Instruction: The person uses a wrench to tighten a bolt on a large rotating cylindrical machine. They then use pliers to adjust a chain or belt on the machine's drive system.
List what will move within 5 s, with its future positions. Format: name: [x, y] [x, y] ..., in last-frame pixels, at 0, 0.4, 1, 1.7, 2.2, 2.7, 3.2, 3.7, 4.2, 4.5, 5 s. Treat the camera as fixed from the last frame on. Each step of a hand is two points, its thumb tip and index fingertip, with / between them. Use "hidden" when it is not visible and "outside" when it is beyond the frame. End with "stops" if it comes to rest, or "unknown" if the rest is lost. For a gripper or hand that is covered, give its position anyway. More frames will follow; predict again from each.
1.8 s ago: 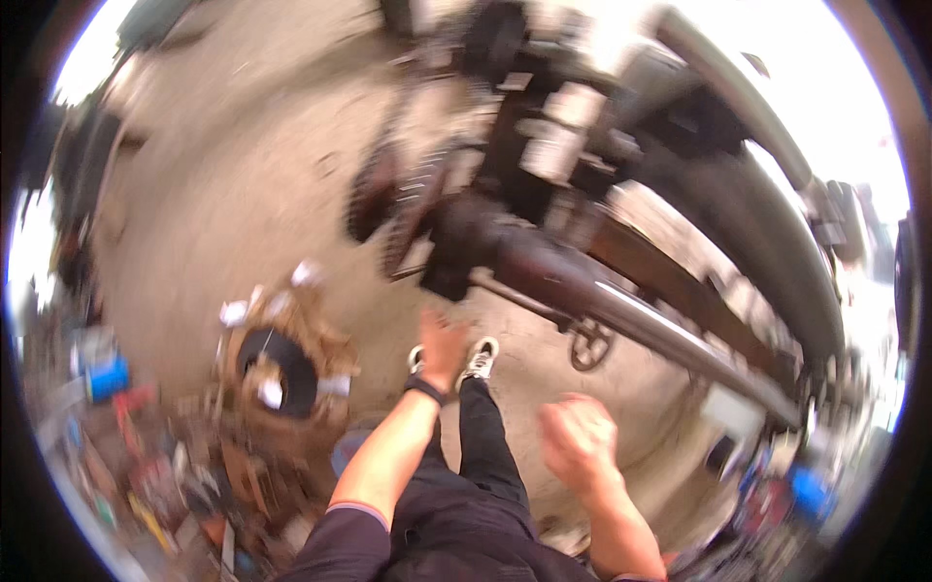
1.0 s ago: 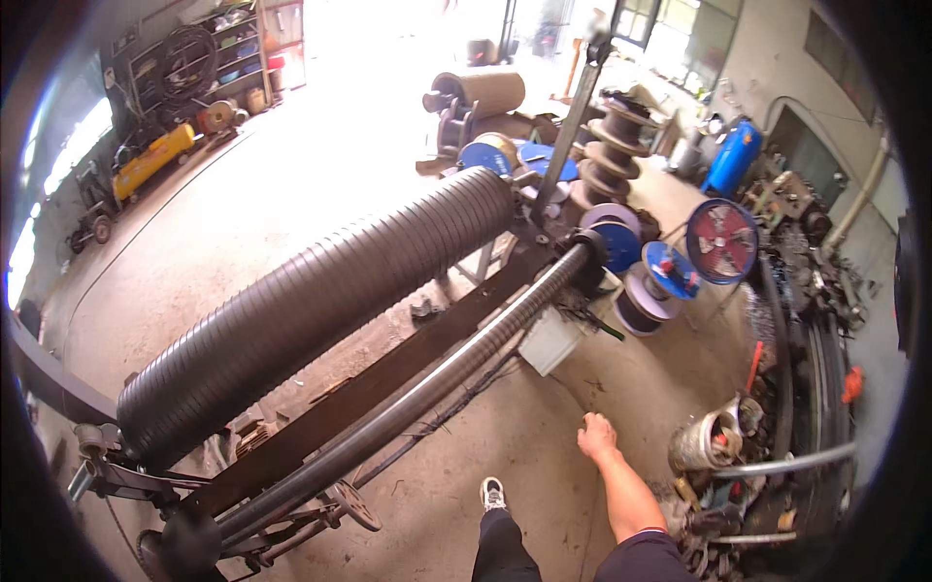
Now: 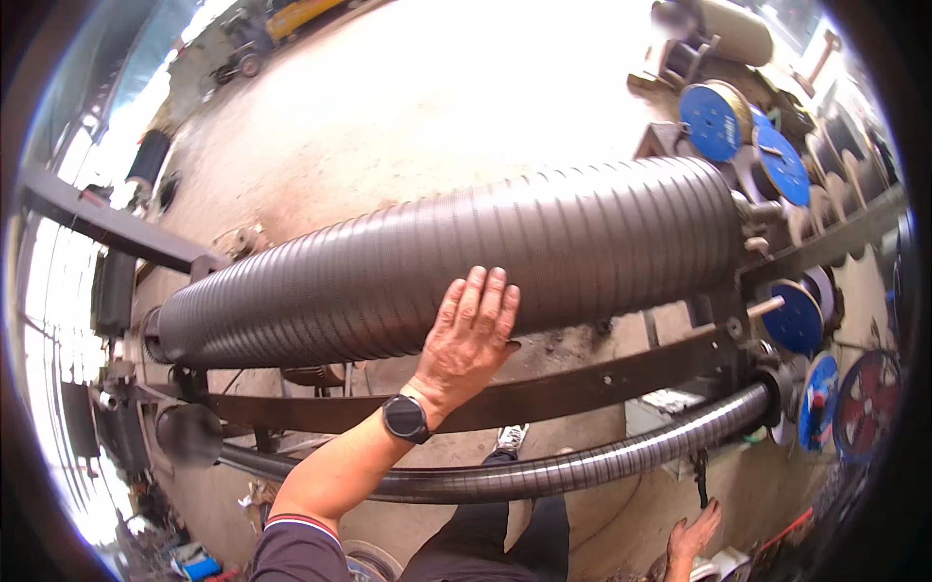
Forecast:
green-handled cutting pliers: [700, 477] [700, 475] [704, 486] [718, 547] [656, 548] [351, 568] [212, 517] [182, 451] [182, 430] [179, 425] [178, 420]
long serrated metal wire: hidden hidden hidden hidden hidden [262, 134] [262, 134] [262, 134] [120, 269] [95, 201] [69, 211]
left hand: [510, 349]/[518, 289] [520, 343]/[524, 289] [490, 307]/[447, 261] [607, 478]/[624, 418] [651, 553]/[623, 488] [413, 572]/[414, 547] [234, 523]/[254, 517] [132, 399]/[136, 392] [146, 341]/[154, 340] [159, 339]/[164, 343] [169, 355]/[166, 358]
right hand: [685, 528]/[716, 502] [688, 497]/[702, 485] [699, 501]/[701, 497] [673, 576]/[682, 565] [622, 565]/[631, 558] outside/[425, 567] [263, 549]/[270, 539] [209, 477]/[215, 481] [182, 458]/[183, 448] [173, 444]/[174, 431] [172, 436]/[174, 424]

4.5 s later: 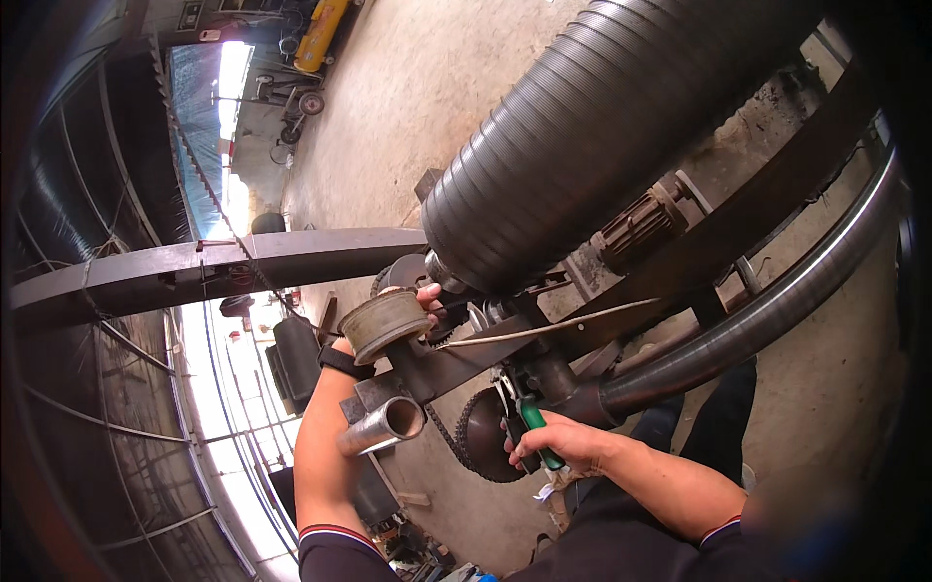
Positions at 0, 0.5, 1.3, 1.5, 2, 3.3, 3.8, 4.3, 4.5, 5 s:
green-handled cutting pliers: [521, 413] [523, 403] [521, 397] [520, 396] [518, 394] [624, 426] hidden hidden hidden hidden
guide arm with steel pipe handle and pulley: [382, 423] [382, 423] [382, 423] [382, 423] [382, 423] [382, 423] [382, 423] [405, 428] [426, 414] [449, 439]
long serrated metal wire: [218, 208] [179, 233] [178, 228] [171, 228] [183, 207] [208, 277] [411, 120] [646, 42] hidden hidden
left hand: [424, 295]/[434, 302] [457, 306]/[451, 316] [446, 312]/[439, 324] [442, 313]/[437, 328] [438, 320]/[436, 338] [419, 280]/[420, 297] [431, 283]/[431, 297] [502, 259]/[503, 271] [474, 264]/[488, 282] [489, 415]/[517, 419]
right hand: [520, 453]/[503, 433] [519, 439]/[503, 420] [516, 433]/[503, 415] [515, 430]/[509, 417] [511, 426]/[506, 414] [649, 418]/[639, 401] [617, 470]/[612, 458] [441, 428]/[361, 358] [454, 413]/[382, 339] [458, 435]/[402, 339]

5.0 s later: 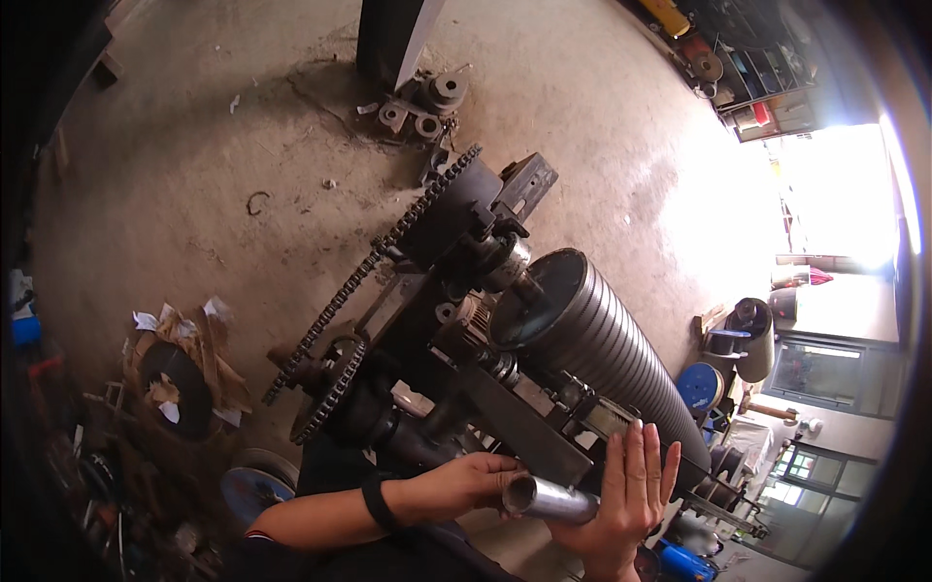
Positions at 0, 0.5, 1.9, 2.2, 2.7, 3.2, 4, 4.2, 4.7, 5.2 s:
guide arm with steel pipe handle and pulley: [556, 499] [561, 518] [547, 501] [566, 486] [554, 402] [567, 351] hidden hidden hidden [572, 460]
long serrated metal wire: hidden hidden hidden hidden [713, 410] [722, 379] [725, 392] [729, 392] [735, 394] [714, 419]
left hand: [522, 471]/[538, 488] [534, 489]/[544, 497] [509, 470]/[510, 483] [537, 508]/[616, 460] [488, 460]/[593, 336] [519, 448]/[594, 326] [547, 437]/[616, 329] [547, 436]/[615, 327] [540, 439]/[609, 332] [511, 456]/[585, 354]
right hand: [555, 497]/[621, 440] [577, 498]/[626, 442] [561, 490]/[613, 437] [565, 467]/[621, 408] [513, 412]/[570, 373] [460, 352]/[514, 304] [445, 313]/[495, 254] [447, 313]/[492, 253] [453, 335]/[497, 287] [591, 480]/[608, 476]

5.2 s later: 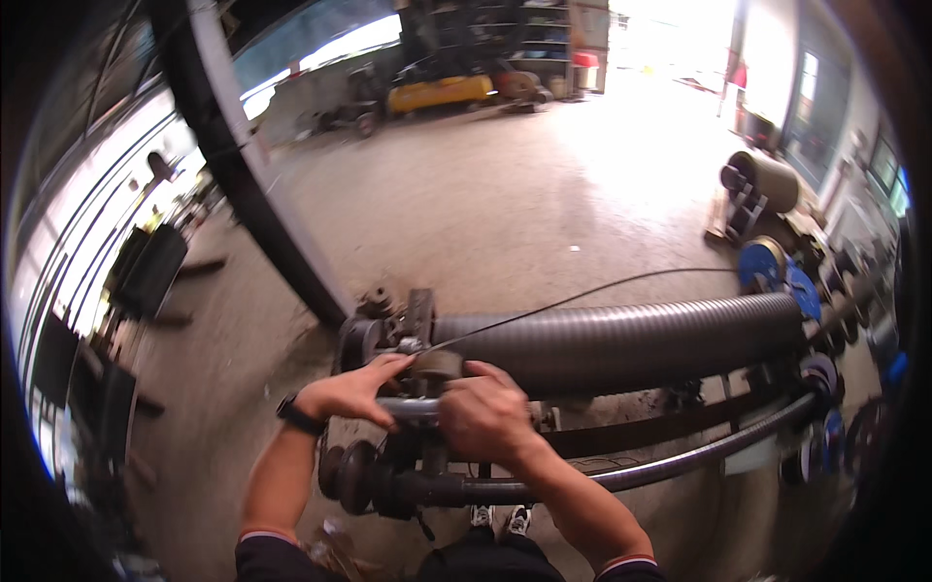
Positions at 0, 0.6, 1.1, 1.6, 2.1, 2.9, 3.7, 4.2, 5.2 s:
guide arm with steel pipe handle and pulley: [422, 409] [419, 413] [419, 423] [427, 483] [462, 501] [462, 501] [463, 511] [458, 511] [469, 508]
long serrated metal wire: [597, 290] [584, 289] [590, 309] [559, 441] [594, 469] [576, 449] stops
left hand: [395, 431]/[413, 357] [397, 433]/[408, 353] [404, 436]/[403, 361] [415, 482]/[424, 416] [443, 484]/[460, 430] [464, 488]/[470, 437] [466, 499]/[476, 448] [463, 501]/[471, 446] [473, 496]/[473, 438]
right hand: [444, 412]/[445, 401] [461, 330]/[457, 334] [451, 349]/[453, 354] [475, 436]/[470, 430] [522, 447]/[521, 448] [472, 393]/[495, 398] [490, 389]/[498, 397] stops

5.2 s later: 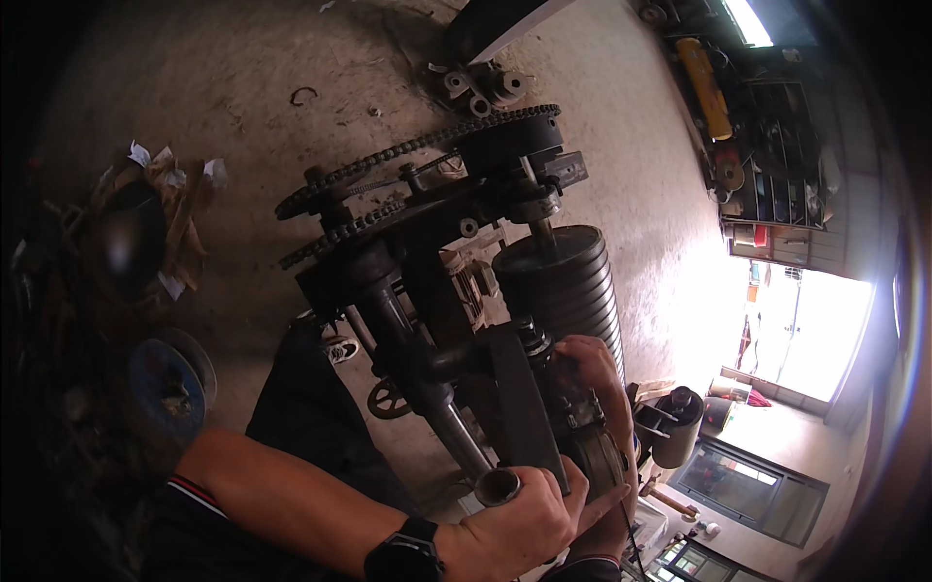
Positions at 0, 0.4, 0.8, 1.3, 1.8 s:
guide arm with steel pipe handle and pulley: [524, 502] [552, 463] [579, 431] [583, 411] [588, 404]
long serrated metal wire: [632, 538] [666, 515] [678, 453] [681, 446] [687, 445]
left hand: [553, 507]/[621, 475] [573, 464]/[635, 438] [574, 406]/[638, 376] [558, 382]/[637, 356] [557, 390]/[647, 351]
right hand: [560, 343]/[555, 359] [579, 351]/[565, 361] [562, 395]/[548, 404] [561, 410]/[544, 415] [574, 423]/[557, 426]

